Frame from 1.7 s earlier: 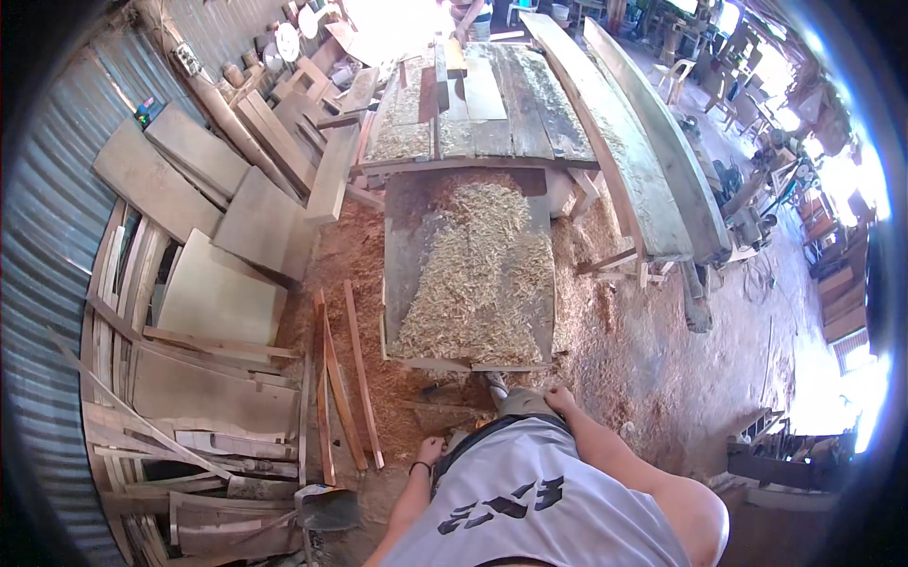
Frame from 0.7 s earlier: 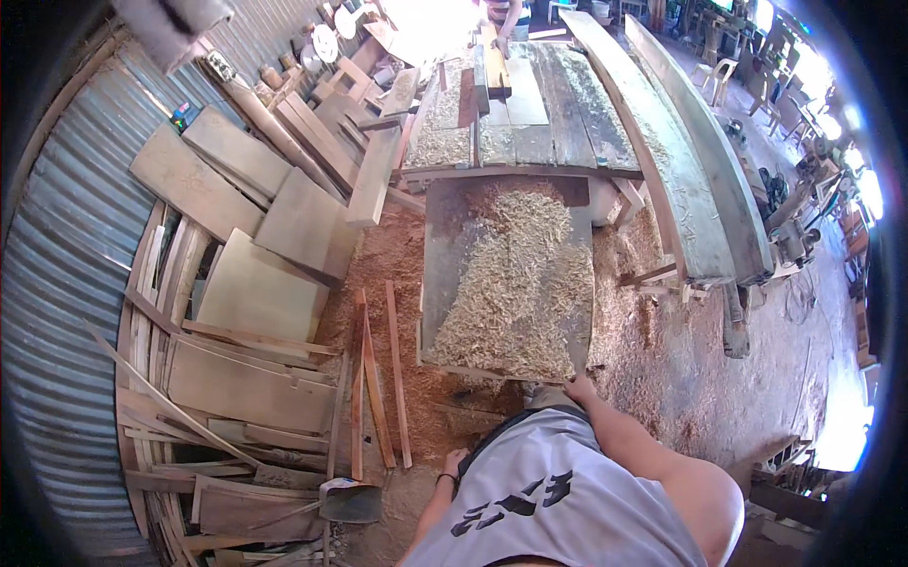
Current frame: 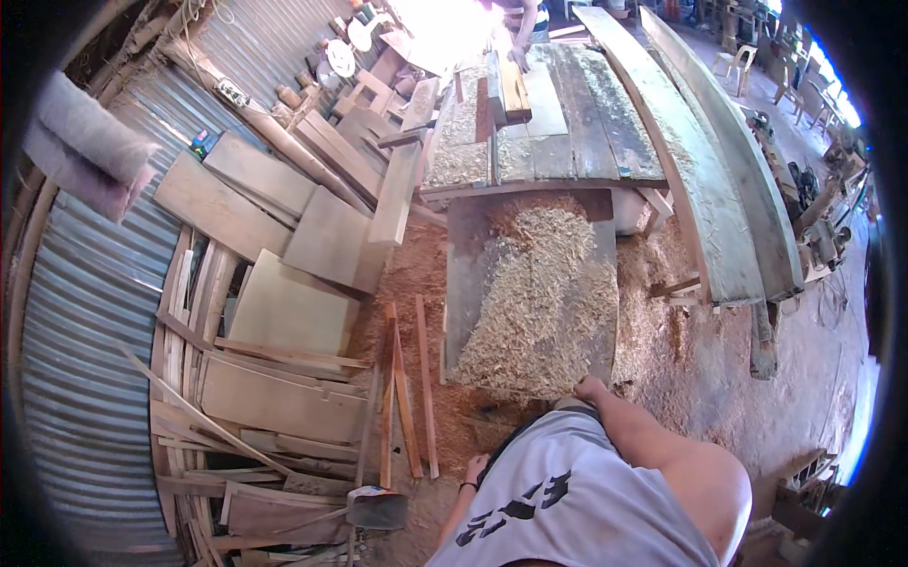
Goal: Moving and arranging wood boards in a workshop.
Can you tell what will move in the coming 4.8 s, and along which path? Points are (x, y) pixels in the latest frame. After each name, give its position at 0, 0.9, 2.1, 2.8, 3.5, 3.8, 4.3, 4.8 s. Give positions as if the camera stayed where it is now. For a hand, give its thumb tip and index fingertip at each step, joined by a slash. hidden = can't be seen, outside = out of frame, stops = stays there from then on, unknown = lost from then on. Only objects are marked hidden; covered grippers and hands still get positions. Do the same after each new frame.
wide light-brown wooden plank: (512, 88) (512, 88) (512, 88) (512, 88) (488, 102) (482, 104) (459, 111) (463, 130)
narrow wooden strip: hidden hidden hidden hidden (531, 126) (537, 132) (528, 142) (537, 158)
left hand: (486, 449)/(487, 453) (498, 442)/(500, 445) (494, 456)/(498, 458) (489, 446)/(490, 449) (488, 451)/(491, 453) (491, 450)/(493, 452) (493, 431)/(496, 433) (501, 395)/(503, 397)
right hand: (573, 386)/(579, 384) (585, 374)/(588, 375) (581, 381)/(586, 380) (571, 288)/(575, 293) (535, 167)/(552, 174) (536, 176)/(542, 187) (531, 195)/(541, 207) (540, 228)/(551, 242)

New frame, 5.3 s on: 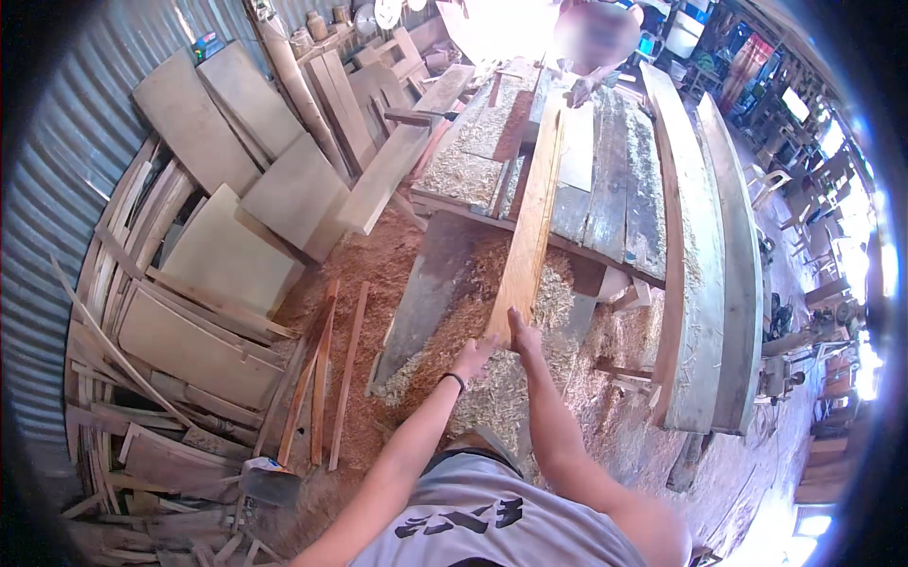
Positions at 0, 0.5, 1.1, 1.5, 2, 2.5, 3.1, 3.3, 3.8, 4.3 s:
wide light-brown wooden plank: (529, 220) (538, 234) (522, 264) (472, 339) (463, 360) (485, 372) (551, 322) (571, 289) (620, 204) (620, 204)
narrow wooden strip: (546, 223) (554, 238) (544, 264) (537, 308) (599, 189) (599, 189) hidden hidden hidden hidden
left hand: (501, 337)/(491, 345) (502, 343)/(501, 347) (487, 389)/(486, 392) (404, 472)/(403, 464) (374, 505)/(367, 496) (386, 514)/(376, 503) (457, 441)/(451, 423) (492, 419)/(488, 399) (390, 496)/(386, 495) (384, 495)/(379, 496)
right hand: (518, 308)/(523, 320) (516, 324)/(520, 329) (502, 369)/(508, 376) (502, 409)/(495, 412) (537, 280)/(545, 287) (512, 347)/(482, 342) (492, 426)/(473, 432) (517, 398)/(505, 403) (575, 321)/(580, 317) (502, 465)/(512, 466)

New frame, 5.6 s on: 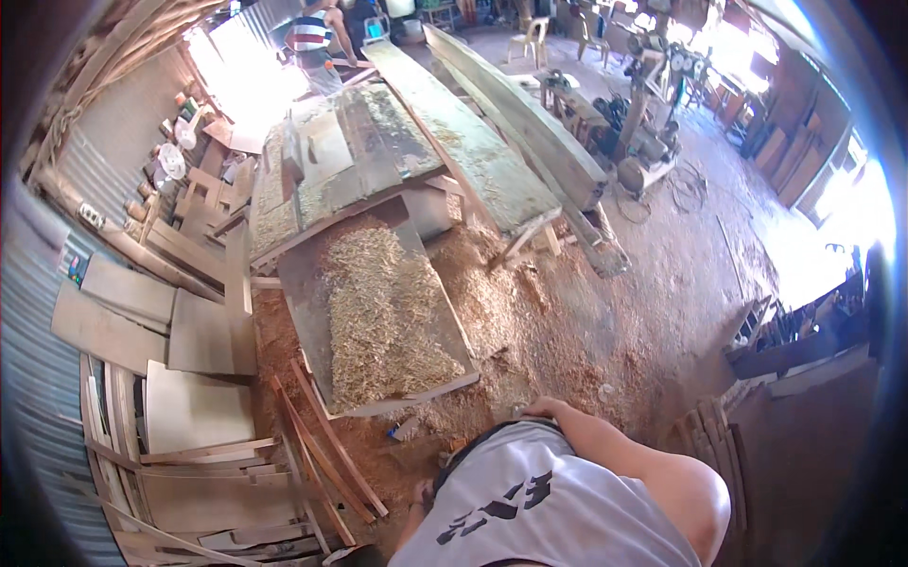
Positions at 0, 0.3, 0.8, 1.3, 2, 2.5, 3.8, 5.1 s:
left hand: (433, 473)/(438, 476) (461, 412)/(462, 415) (495, 409)/(495, 412) (497, 437)/(498, 438) (496, 533)/(492, 535) (499, 495)/(495, 494) (542, 559)/(536, 553) (464, 553)/(464, 554)
right hand: (521, 410)/(526, 406) (563, 388)/(567, 390) (583, 420)/(583, 424) (585, 420)/(584, 423) (605, 462)/(608, 463) (625, 486)/(627, 490) (593, 554)/(591, 555) (577, 555)/(580, 551)

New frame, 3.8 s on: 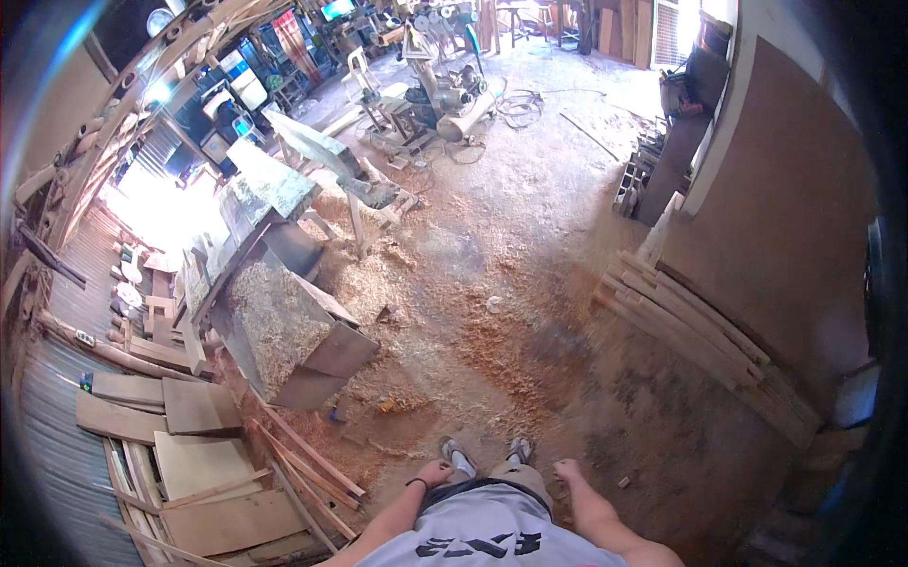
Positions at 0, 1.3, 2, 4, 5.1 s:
left hand: (450, 467)/(448, 464) (387, 484)/(390, 487) (397, 477)/(400, 481) (408, 526)/(412, 530) (415, 529)/(420, 536)
right hand: (549, 461)/(550, 463) (485, 453)/(492, 450) (475, 440)/(483, 435) (479, 449)/(494, 445) (514, 465)/(524, 462)

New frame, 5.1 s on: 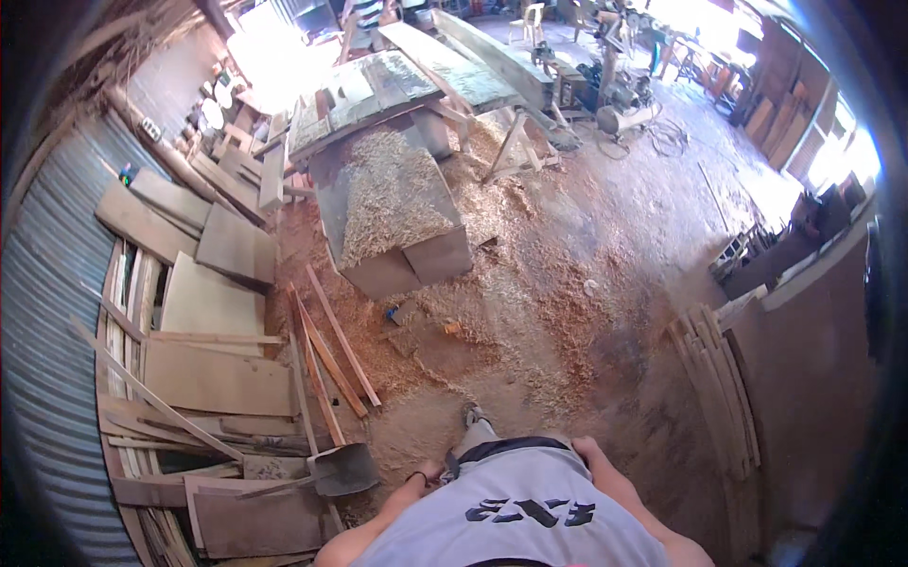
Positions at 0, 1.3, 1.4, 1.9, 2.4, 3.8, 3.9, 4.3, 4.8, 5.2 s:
left hand: (442, 463)/(441, 472) (494, 384)/(479, 382) (500, 392)/(478, 377) (501, 399)/(480, 374) (510, 406)/(489, 381) (510, 365)/(502, 365) (502, 358)/(496, 363) (470, 348)/(469, 353) (495, 304)/(494, 310) (493, 300)/(491, 306)
right hand: (572, 436)/(576, 438) (556, 460)/(564, 464) (553, 462)/(559, 466) (569, 464)/(573, 465) (576, 468)/(580, 469) (563, 408)/(566, 410) (572, 386)/(577, 388) (592, 338)/(595, 340) (590, 292)/(590, 298) (585, 277)/(585, 284)

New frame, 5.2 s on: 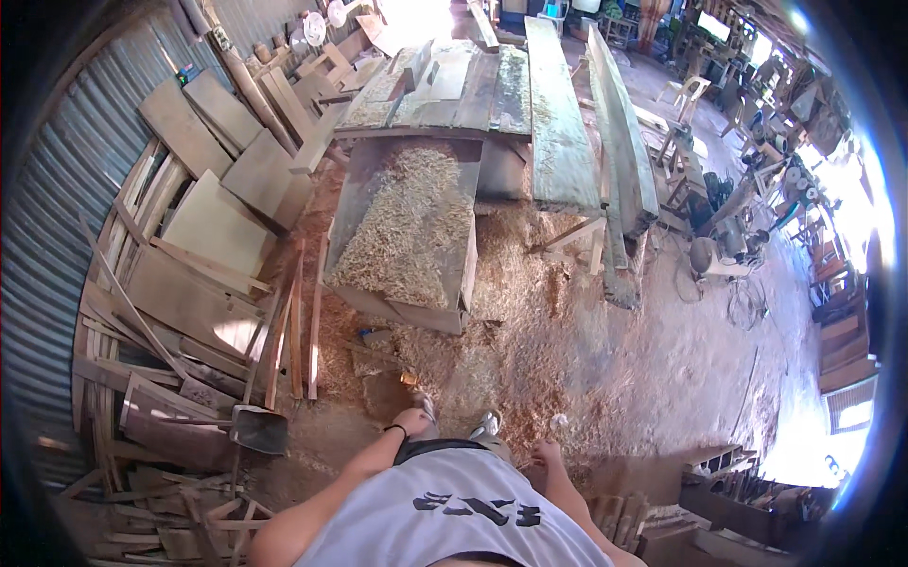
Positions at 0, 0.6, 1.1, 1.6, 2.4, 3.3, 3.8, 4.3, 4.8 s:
left hand: (425, 414)/(423, 414) (395, 391)/(397, 395) (330, 382)/(330, 388) (347, 387)/(350, 391) (400, 325)/(402, 328) (304, 377)/(307, 384) (268, 373)/(274, 381) (315, 357)/(318, 359) (259, 337)/(272, 342)
right hand: (537, 435)/(533, 440) (497, 420)/(497, 422) (454, 376)/(461, 377) (427, 332)/(431, 335) (478, 364)/(480, 372) (436, 337)/(442, 342) (434, 350)/(444, 354) (424, 347)/(430, 352) (429, 344)/(436, 350)

